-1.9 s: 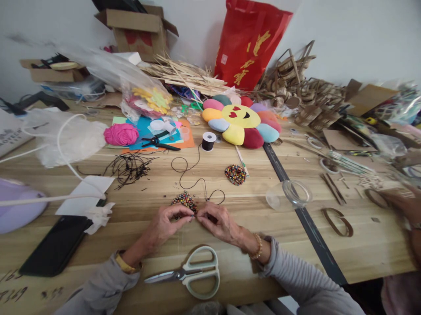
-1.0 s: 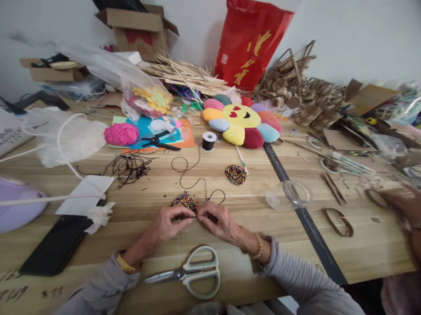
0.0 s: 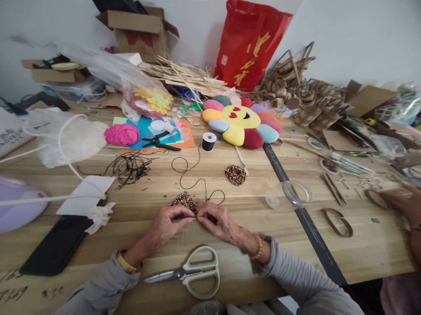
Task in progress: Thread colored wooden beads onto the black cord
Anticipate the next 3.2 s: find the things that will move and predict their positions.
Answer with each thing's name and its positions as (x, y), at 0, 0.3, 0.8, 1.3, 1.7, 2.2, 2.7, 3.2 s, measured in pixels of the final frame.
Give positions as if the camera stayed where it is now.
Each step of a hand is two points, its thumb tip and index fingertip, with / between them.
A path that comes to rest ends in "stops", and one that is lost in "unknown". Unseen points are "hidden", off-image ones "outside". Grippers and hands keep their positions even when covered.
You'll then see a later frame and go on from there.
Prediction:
black cord strung with colored beads: (199, 214) (198, 215) (198, 215) (198, 217) (198, 218) (198, 217) (199, 216) (208, 216)
left hand: (192, 218)/(194, 218) (192, 218)/(193, 219) (191, 219)/(193, 220) (193, 220)/(194, 222) (193, 221)/(192, 223) (192, 218)/(190, 222) (195, 216)/(193, 220) (205, 211)/(206, 214)
right hand: (199, 218)/(199, 222) (199, 221)/(198, 225) (199, 221)/(197, 224) (198, 222)/(197, 224) (196, 223)/(197, 223) (199, 222)/(199, 223) (197, 221)/(197, 220) (199, 208)/(202, 209)

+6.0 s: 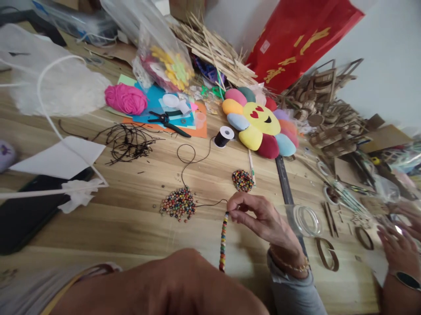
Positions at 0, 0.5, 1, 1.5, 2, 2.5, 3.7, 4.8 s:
black cord strung with colored beads: (224, 241) (221, 218) (203, 222) (195, 223) (194, 222) (196, 217) (190, 220) (189, 219)
right hand: (230, 212)/(229, 216) (240, 207)/(235, 210) (217, 218)/(216, 223) (200, 217)/(197, 219) (200, 216)/(199, 218) (205, 211)/(203, 214) (202, 212)/(198, 216) (196, 213)/(192, 212)

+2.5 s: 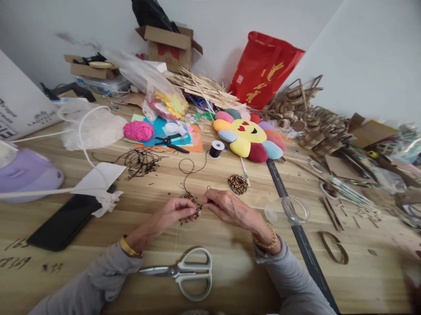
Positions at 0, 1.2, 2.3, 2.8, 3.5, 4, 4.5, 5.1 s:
black cord strung with colored beads: (198, 211) (192, 210) (192, 211) (192, 209) (204, 202) (206, 201) (205, 204) (204, 209)
left hand: (200, 212)/(197, 215) (196, 204)/(193, 209) (195, 203)/(190, 203) (197, 204)/(193, 205) (185, 191)/(182, 195) (182, 187)/(181, 190) (189, 194)/(189, 194) (193, 203)/(194, 206)
right hand: (204, 205)/(203, 208) (201, 203)/(198, 207) (197, 207)/(194, 207) (199, 205)/(194, 208) (218, 196)/(213, 202) (222, 197)/(218, 199) (222, 197)/(216, 199) (216, 206)/(213, 207)

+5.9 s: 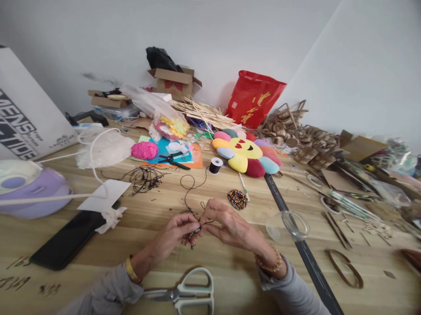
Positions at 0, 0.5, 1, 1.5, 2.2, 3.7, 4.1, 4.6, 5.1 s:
black cord strung with colored beads: (195, 233) (194, 236) (192, 235) (194, 228) (205, 220) (196, 237) (198, 232) (198, 233) (195, 238)
left hand: (201, 224)/(197, 230) (201, 226)/(196, 231) (200, 222)/(195, 226) (199, 217)/(195, 223) (188, 209)/(188, 214) (203, 235)/(197, 239) (202, 231)/(195, 234) (202, 234)/(197, 235) (203, 230)/(197, 234)
right hand: (202, 226)/(201, 227) (201, 224)/(202, 228) (203, 225)/(200, 225) (203, 222)/(200, 226) (217, 214)/(217, 219) (202, 231)/(204, 235) (204, 230)/(204, 234) (204, 230)/(197, 233) (203, 222)/(199, 226)

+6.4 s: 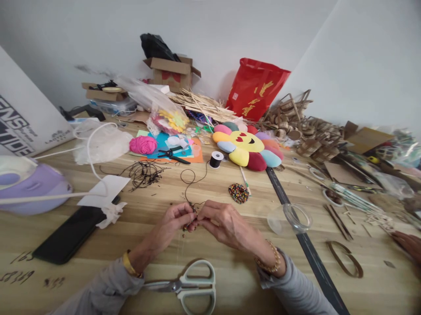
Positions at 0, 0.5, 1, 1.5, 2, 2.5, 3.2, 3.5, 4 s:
left hand: (200, 214)/(192, 221) (199, 218)/(193, 217) (197, 224)/(193, 226) (196, 219)/(199, 227) (193, 215)/(197, 220) (193, 216)/(194, 221) (196, 223)/(200, 230) (194, 219)/(196, 225) (191, 212)/(188, 211)
right hand: (199, 221)/(196, 226) (196, 224)/(195, 228) (201, 214)/(198, 213) (202, 221)/(196, 221) (201, 212)/(198, 214) (199, 211)/(200, 215) (202, 213)/(202, 217) (202, 211)/(200, 217) (202, 215)/(194, 219)

